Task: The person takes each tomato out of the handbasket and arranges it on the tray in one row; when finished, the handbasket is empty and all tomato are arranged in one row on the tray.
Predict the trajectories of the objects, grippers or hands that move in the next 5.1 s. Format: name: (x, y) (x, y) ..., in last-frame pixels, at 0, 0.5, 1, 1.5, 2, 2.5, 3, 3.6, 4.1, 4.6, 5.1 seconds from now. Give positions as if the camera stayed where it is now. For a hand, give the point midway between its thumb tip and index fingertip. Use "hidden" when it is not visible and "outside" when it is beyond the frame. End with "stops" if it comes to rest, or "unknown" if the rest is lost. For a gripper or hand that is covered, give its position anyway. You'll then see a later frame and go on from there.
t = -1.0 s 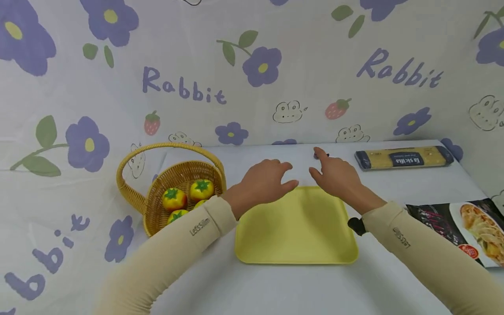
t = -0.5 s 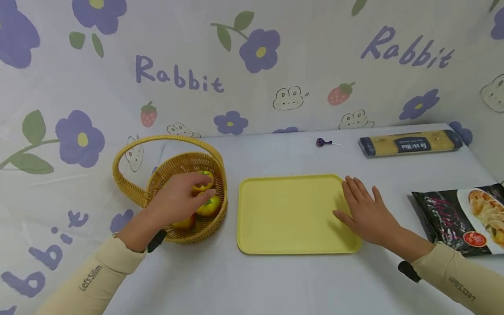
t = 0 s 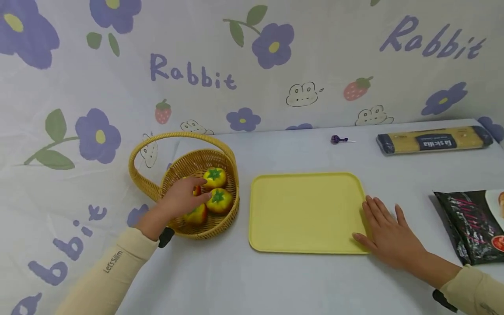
yellow-red tomato: (220, 201) (224, 197) (226, 197) (225, 196) (223, 193) (278, 199) (342, 182) (346, 186) (345, 185) (352, 186) (347, 185)
left hand: (217, 186) (227, 194) (231, 195) (230, 196) (227, 194) (276, 199) (335, 185) (339, 189) (341, 188) (343, 182) (331, 178)

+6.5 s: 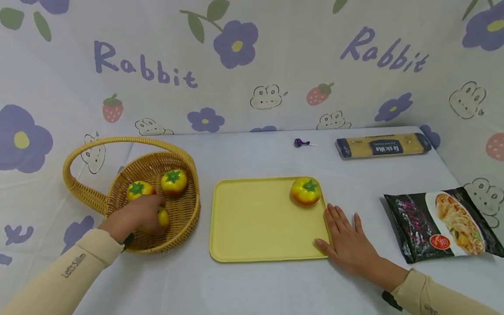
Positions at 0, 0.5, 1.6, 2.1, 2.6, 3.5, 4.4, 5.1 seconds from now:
yellow-red tomato: (156, 218) (194, 216) (271, 182) (277, 188) (277, 192) stops
left hand: (178, 212) (209, 212) (278, 181) (284, 185) (284, 188) (287, 184) (202, 201) (190, 176)

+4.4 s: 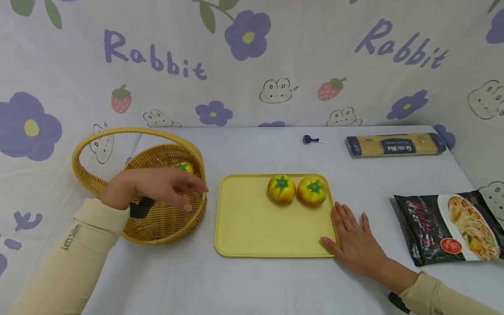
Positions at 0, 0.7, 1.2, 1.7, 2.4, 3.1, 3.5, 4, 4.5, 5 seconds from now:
yellow-red tomato: (182, 170) (183, 173) (183, 173) (179, 174) (216, 217) (252, 183) (258, 190) stops
left hand: (209, 196) (197, 170) (198, 170) (196, 173) (228, 213) (261, 182) (266, 187) (269, 186) (270, 184) (261, 196)

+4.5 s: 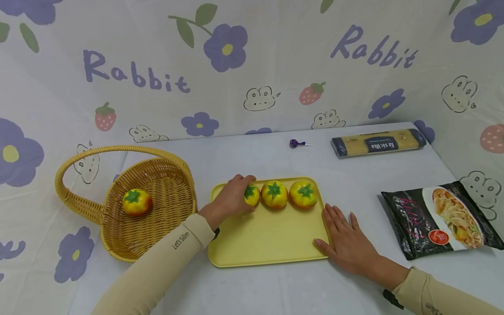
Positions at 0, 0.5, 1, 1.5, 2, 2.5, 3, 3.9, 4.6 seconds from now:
yellow-red tomato: (137, 202) (137, 202) (137, 202) (139, 201) (146, 208) (208, 212) (220, 197) (223, 196) (224, 196)
left hand: (259, 190) (249, 203) (163, 188) (158, 191) (169, 205) (226, 208) (234, 191) stops

